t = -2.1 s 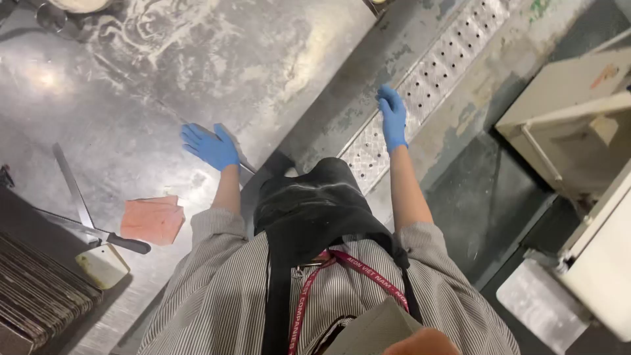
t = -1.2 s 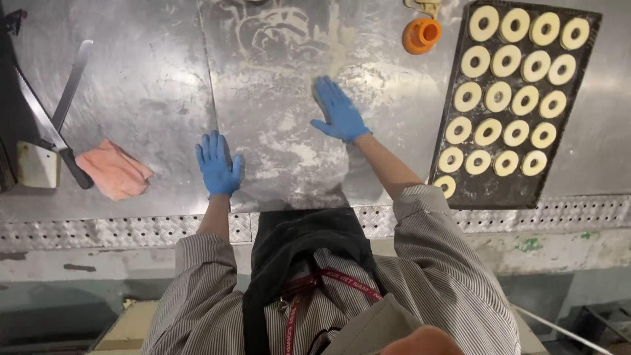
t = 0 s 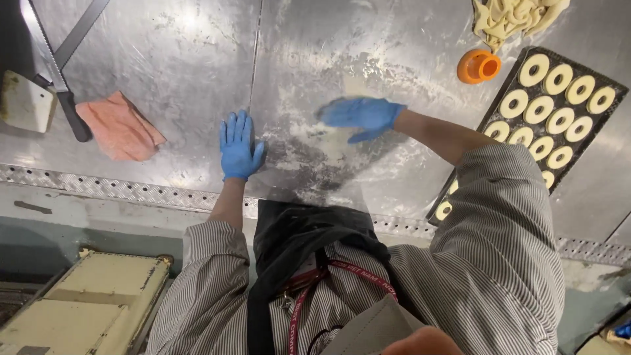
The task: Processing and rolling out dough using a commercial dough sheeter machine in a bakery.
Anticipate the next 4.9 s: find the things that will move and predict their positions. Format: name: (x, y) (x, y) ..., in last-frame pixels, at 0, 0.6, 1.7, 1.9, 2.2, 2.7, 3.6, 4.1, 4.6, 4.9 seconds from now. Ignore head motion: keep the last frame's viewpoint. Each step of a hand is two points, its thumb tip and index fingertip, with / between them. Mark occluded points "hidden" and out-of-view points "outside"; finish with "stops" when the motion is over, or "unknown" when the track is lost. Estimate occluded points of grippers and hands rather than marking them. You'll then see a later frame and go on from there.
left hand: (262, 143)/(248, 116) (262, 146)/(249, 120) (260, 143)/(249, 118) (260, 143)/(251, 119) (262, 143)/(253, 119) (249, 143)/(238, 117) (229, 129)/(214, 103) (229, 136)/(216, 107) (225, 141)/(214, 113) (294, 234)/(308, 216)
right hand: (343, 143)/(320, 120) (343, 127)/(367, 108) (273, 131)/(297, 101) (326, 110)/(354, 92) (360, 148)/(389, 147) (355, 150)/(382, 145) unknown

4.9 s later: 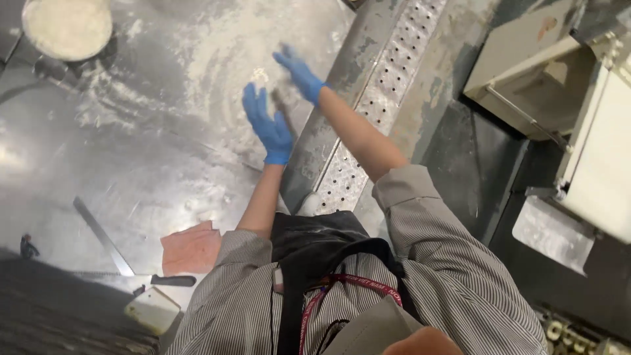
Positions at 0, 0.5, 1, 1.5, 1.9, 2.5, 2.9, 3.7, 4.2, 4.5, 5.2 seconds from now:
large slab of pale dough: hidden hidden hidden hidden hidden hidden (508, 335) (508, 335) (477, 319) (499, 322) (491, 325)
silver metal baking tray: hidden (502, 345) (502, 345) (502, 345) (491, 336) (443, 313) (439, 310) (424, 303) (399, 292) (391, 291) (382, 292)
left hand: (272, 108)/(256, 90) (244, 75)/(244, 74) unknown
right hand: (277, 53)/(278, 35) (452, 177)/(455, 167) outside (464, 354)/(464, 347) (460, 335)/(459, 331) (412, 316)/(415, 314) (410, 313)/(408, 309) (407, 310)/(399, 301) (461, 350)/(462, 354) (471, 331)/(466, 339) (461, 323)/(458, 311)

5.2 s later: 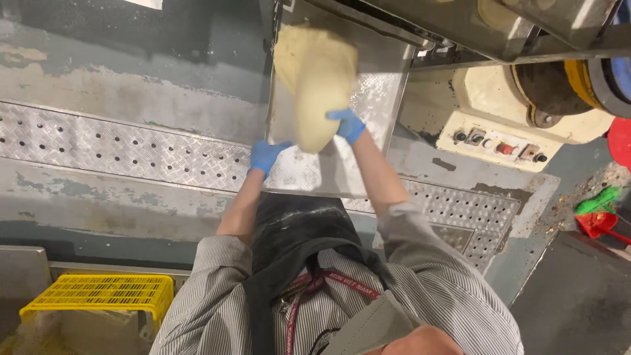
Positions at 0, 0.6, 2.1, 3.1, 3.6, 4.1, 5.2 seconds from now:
large slab of pale dough: (319, 87) (311, 140) outside outside outside outside hidden
silver metal baking tray: (333, 104) (331, 192) stops
left hand: (288, 144)/(272, 146) (245, 118)/(226, 101) outside outside (89, 341)/(62, 351) (136, 295)/(114, 295) (284, 237)/(272, 232)
right hand: (330, 108)/(318, 97) (333, 123)/(307, 84) unknown

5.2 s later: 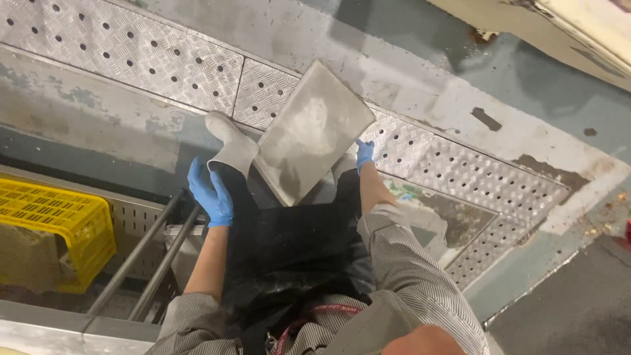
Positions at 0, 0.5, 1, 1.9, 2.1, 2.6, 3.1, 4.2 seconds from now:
silver metal baking tray: (314, 132) (340, 89) (252, 60) outside outside hidden hidden hidden
left hand: (212, 169)/(194, 158) (256, 146)/(244, 137) (181, 127)/(195, 130) (258, 45)/(267, 41) (308, 13)/(297, 13) (260, 91)/(255, 87) (177, 196)/(177, 190) outside
right hand: (355, 136)/(365, 135) (371, 114)/(371, 111) (355, 99)/(355, 98) outside (363, 2)/(356, 7) outside (209, 93)/(203, 84) outside

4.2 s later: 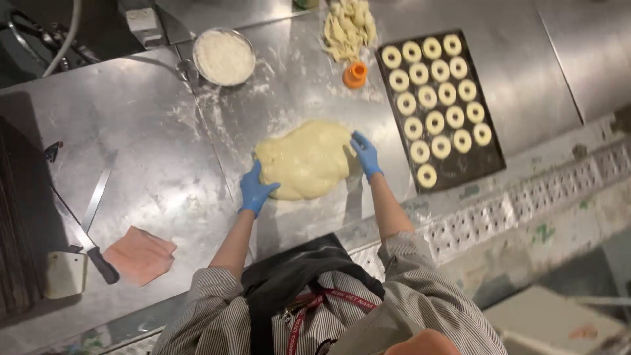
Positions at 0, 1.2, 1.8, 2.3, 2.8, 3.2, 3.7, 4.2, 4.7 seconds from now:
large slab of pale dough: (305, 160) (312, 144) (312, 144) (312, 144) (312, 144) (312, 148) (306, 149) (312, 150) (311, 149)
bunch of dough scraps: (349, 30) (356, 9) (350, 45) (342, 90) (319, 137) (324, 136) (314, 132) (320, 141) (313, 132)
left hand: (279, 182)/(256, 157) (279, 171)/(247, 164) (276, 163)/(246, 154) (305, 145)/(307, 135) (308, 138)/(300, 115) (321, 144)/(307, 134) (314, 150)/(293, 134) (301, 126)/(293, 120) (328, 148)/(312, 127)
right hand: (353, 139)/(358, 131) outside unknown

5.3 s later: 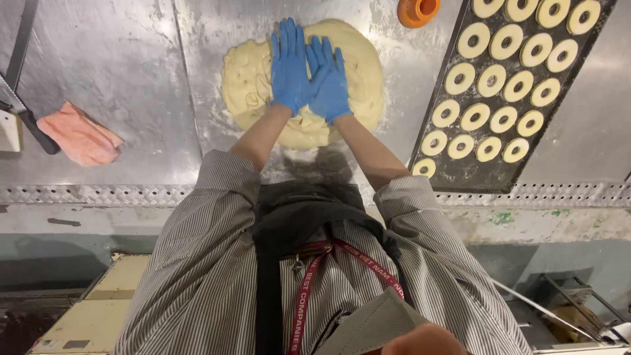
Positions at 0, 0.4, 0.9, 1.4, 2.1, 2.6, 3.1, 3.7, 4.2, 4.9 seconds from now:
large slab of pale dough: (303, 84) (299, 96) (305, 92) (304, 84) (297, 93) stops
bunch of dough scraps: (299, 87) (295, 103) (306, 98) (306, 98) hidden hidden hidden hidden hidden hidden
left hand: (323, 63)/(295, 25) (318, 122)/(308, 84) (296, 104)/(282, 65) (297, 91)/(269, 41) (231, 126)/(196, 113) (226, 127)/(194, 112) stops
right hand: (301, 78)/(310, 43) (291, 123)/(303, 91) (324, 97)/(347, 58) (331, 74)/(357, 37) (275, 67)/(275, 57) unknown

